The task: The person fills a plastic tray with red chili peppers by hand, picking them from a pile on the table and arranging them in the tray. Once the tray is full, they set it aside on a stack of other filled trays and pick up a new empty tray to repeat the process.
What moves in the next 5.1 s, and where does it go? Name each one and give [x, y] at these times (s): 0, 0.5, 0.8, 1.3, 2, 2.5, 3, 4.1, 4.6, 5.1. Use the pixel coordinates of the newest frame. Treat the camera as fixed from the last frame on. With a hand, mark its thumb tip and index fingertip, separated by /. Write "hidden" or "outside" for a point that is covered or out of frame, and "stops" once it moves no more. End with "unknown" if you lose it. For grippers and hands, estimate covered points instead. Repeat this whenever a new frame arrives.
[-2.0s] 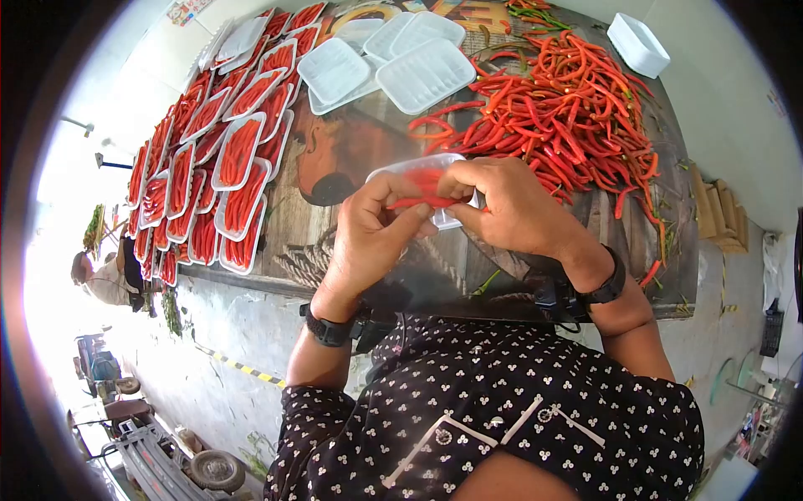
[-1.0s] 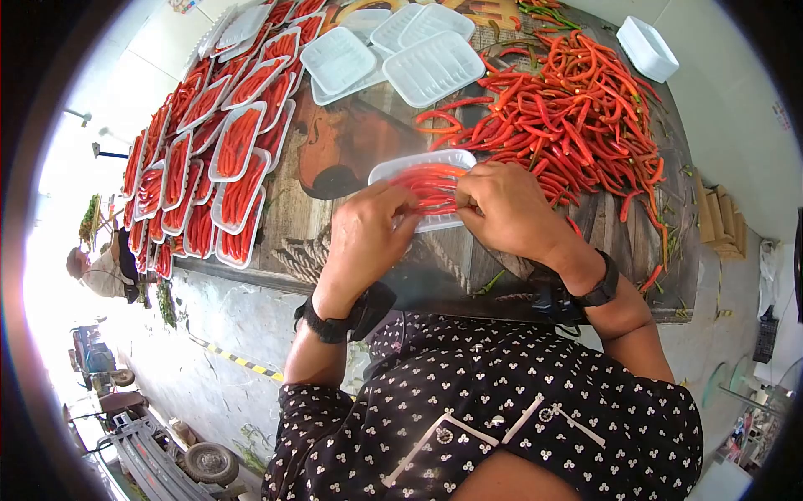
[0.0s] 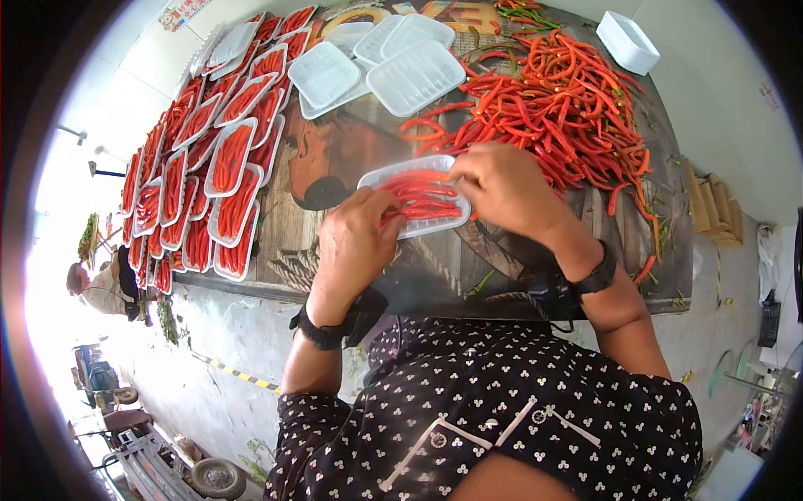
white plastic tray: [414, 197] [414, 197] [414, 197] [414, 197] [414, 197] [414, 197] [416, 200] [400, 206] stops
red chili pepper: hidden hidden [458, 126] [414, 200] [407, 224] [405, 222] [408, 228] [408, 228] [408, 228] hidden
red chili pepper: hidden hidden hidden hidden hidden hidden hidden [484, 135] [483, 141] [391, 193]
left hand: [397, 219]/[396, 209] [390, 222]/[385, 212] [376, 218]/[370, 210] [406, 234]/[395, 213] [384, 238]/[382, 226] [380, 233]/[379, 223] [367, 228]/[364, 217] [348, 233]/[348, 212] [344, 223]/[339, 207] [389, 218]/[383, 198]
right hand: [459, 187]/[458, 184] [471, 146]/[462, 138] [474, 125]/[470, 114] [412, 218]/[408, 203] [436, 224]/[435, 218] [437, 217]/[440, 214] [512, 147]/[509, 141] [505, 145]/[504, 140] [493, 124]/[491, 121] [401, 190]/[398, 186]

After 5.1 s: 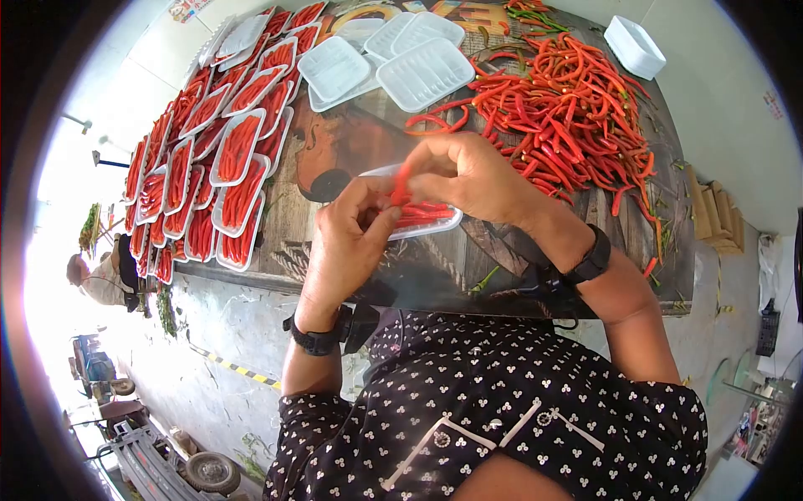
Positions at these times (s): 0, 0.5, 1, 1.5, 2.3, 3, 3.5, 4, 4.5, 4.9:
red chili pepper: [400, 185] [380, 177] [417, 168] [421, 172] [415, 174] [413, 174] [413, 174] hidden hidden hidden
red chili pepper: hidden hidden hidden hidden hidden hidden [508, 162] [416, 180] [416, 173] [420, 174]
left hand: [396, 210]/[391, 191] [362, 199]/[362, 183] [391, 177]/[397, 164] [398, 177]/[401, 162] [392, 175]/[390, 165] [366, 198]/[362, 195] [383, 216]/[380, 208] [406, 191]/[406, 178] [394, 186]/[391, 180] [398, 189]/[394, 183]
right hand: [410, 182]/[407, 178] [444, 178]/[451, 175] [493, 135]/[494, 120] [450, 175]/[447, 165] [445, 166]/[447, 163] [540, 148]/[538, 141] [524, 167]/[516, 160] [434, 189]/[439, 186] [447, 180]/[450, 175] [452, 185]/[456, 178]

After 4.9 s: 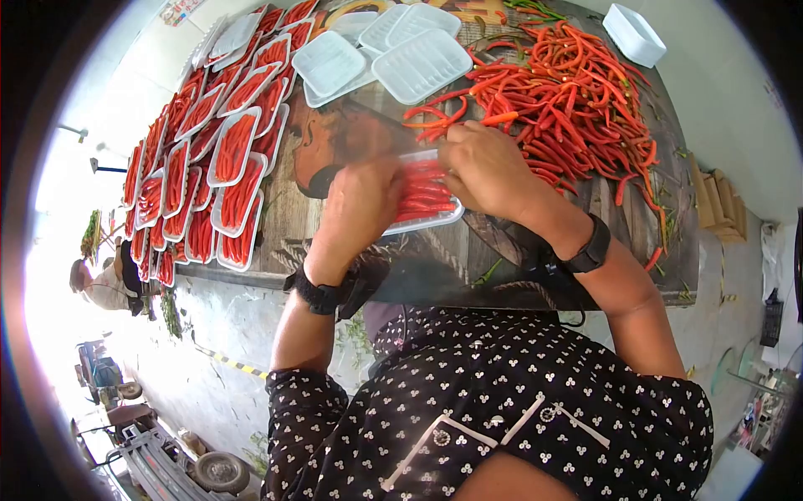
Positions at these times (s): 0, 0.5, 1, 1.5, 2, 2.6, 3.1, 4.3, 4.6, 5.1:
white plastic tray: [412, 193] [412, 193] [412, 193] [412, 193] [412, 193] [412, 193] [412, 193] [412, 193] [407, 192] [326, 171]
red chili pepper: hidden hidden hidden hidden [457, 120] [364, 155] [376, 163] [387, 170] [396, 169] hidden
left hand: [397, 183]/[393, 176] [399, 180]/[397, 173] [380, 196]/[377, 189] [385, 210]/[381, 202] [369, 216]/[364, 208] [373, 190]/[369, 172] [360, 175]/[356, 166] [356, 193]/[346, 171] [360, 209]/[347, 178] [283, 203]/[273, 180]
right hand: [452, 177]/[455, 169] [453, 172]/[455, 168] [506, 103]/[509, 96] [517, 126]/[515, 123] [478, 117]/[475, 112] [377, 168]/[369, 161] [401, 163]/[396, 153] [416, 152]/[419, 150] [432, 155]/[431, 148] [448, 161]/[446, 155]

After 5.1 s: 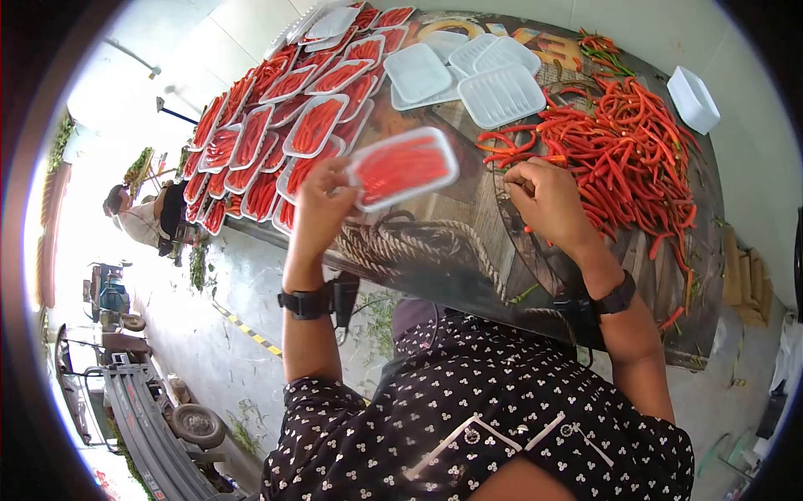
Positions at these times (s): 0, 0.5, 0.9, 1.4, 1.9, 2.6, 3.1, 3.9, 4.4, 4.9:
white plastic tray: [401, 168] [302, 132] stops
white plastic tray: [502, 96] [502, 96] [502, 96] [502, 96] [489, 97] [445, 199] [466, 197] stops
red chili pepper: hidden hidden hidden hidden hidden hidden hidden [515, 133] [452, 171] [456, 173]
left hand: [356, 185]/[350, 163] [274, 160]/[265, 149] [284, 166]/[269, 159] [436, 123]/[434, 101] [455, 105]/[450, 101] [393, 202]/[403, 185] [434, 161]/[435, 151] [509, 154]/[503, 148] [427, 171]/[428, 164] [437, 171]/[436, 164]
right hand: [511, 186]/[510, 180] [509, 193]/[510, 185] [510, 194]/[510, 186] [509, 199]/[510, 193] [510, 203]/[511, 195] [525, 187]/[523, 179] [544, 169]/[542, 162] [556, 166]/[553, 157] [546, 154]/[545, 148] [522, 127]/[521, 126]

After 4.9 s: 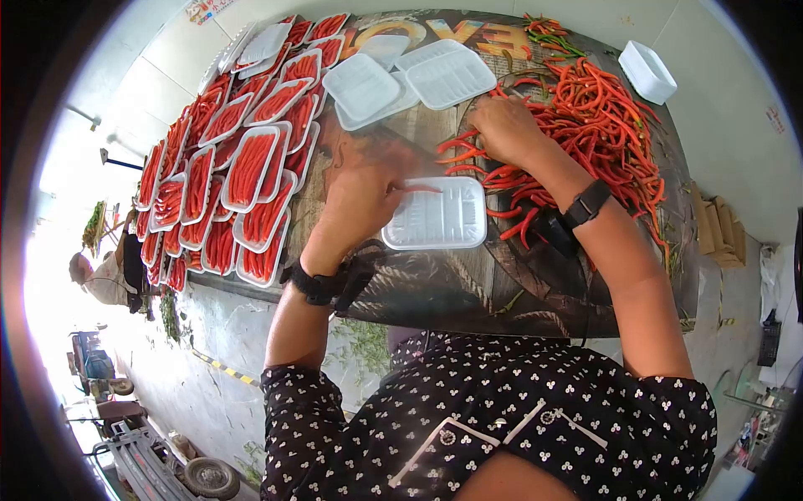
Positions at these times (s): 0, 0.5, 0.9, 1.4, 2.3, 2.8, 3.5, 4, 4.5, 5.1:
red chili pepper: [418, 188] [421, 191] [426, 191] [439, 196] [463, 188] stops
red chili pepper: [469, 132] [449, 146] [448, 148] [455, 148] [455, 148] hidden hidden hidden hidden hidden
red chili pepper: hidden hidden hidden hidden hidden [465, 156] [424, 201] [430, 199] stops
left hand: [400, 193]/[397, 185] [404, 196]/[403, 184] [409, 197]/[405, 185] [404, 196]/[398, 182] [403, 162]/[400, 147] [447, 152]/[445, 140] [398, 205]/[390, 199] [398, 208]/[391, 202] [385, 210]/[379, 191] [398, 196]/[396, 179]
right hand: [480, 129]/[479, 127] [463, 142]/[460, 134] [459, 184]/[457, 181] [473, 177]/[477, 169] [547, 151]/[549, 143] [563, 166]/[562, 159] [545, 176]/[546, 172] [593, 182]/[596, 174] [585, 200]/[592, 186] [596, 180]/[592, 171]

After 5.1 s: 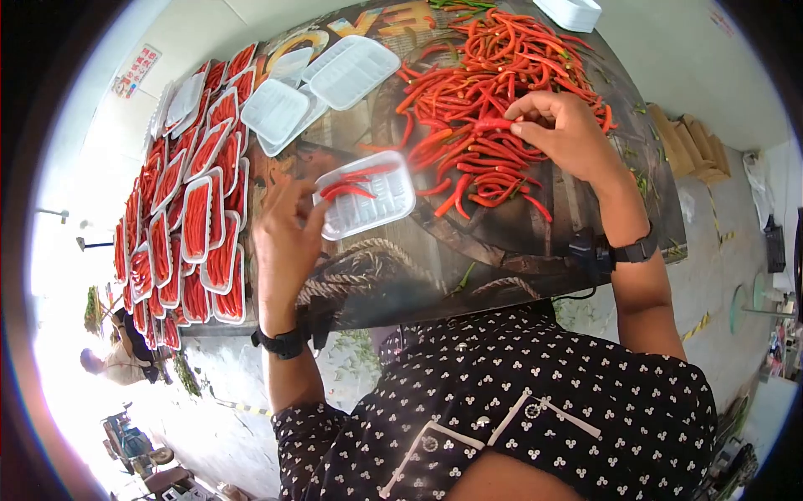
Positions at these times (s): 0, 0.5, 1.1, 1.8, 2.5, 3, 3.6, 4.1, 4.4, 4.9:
red chili pepper: [494, 125] [412, 225] [337, 189] [340, 189] [340, 189] hidden hidden hidden hidden hidden
red chili pepper: hidden hidden [431, 175] [399, 212] [403, 231] [361, 183] stops
left hand: [319, 206]/[312, 192] [410, 236]/[408, 217] [324, 215]/[318, 206] [396, 230]/[395, 212] [391, 247]/[395, 231] [328, 214]/[322, 191] [330, 213]/[329, 189] [334, 213]/[329, 202] [332, 213]/[325, 204] [353, 224]/[344, 211]
right hand: [516, 126]/[511, 117] [433, 222]/[427, 212] [472, 180]/[466, 174] [443, 189]/[429, 180] [439, 226]/[428, 211] [406, 174]/[410, 169] [397, 173]/[396, 166] [393, 174]/[386, 171] [397, 162]/[392, 160] [496, 123]/[504, 105]

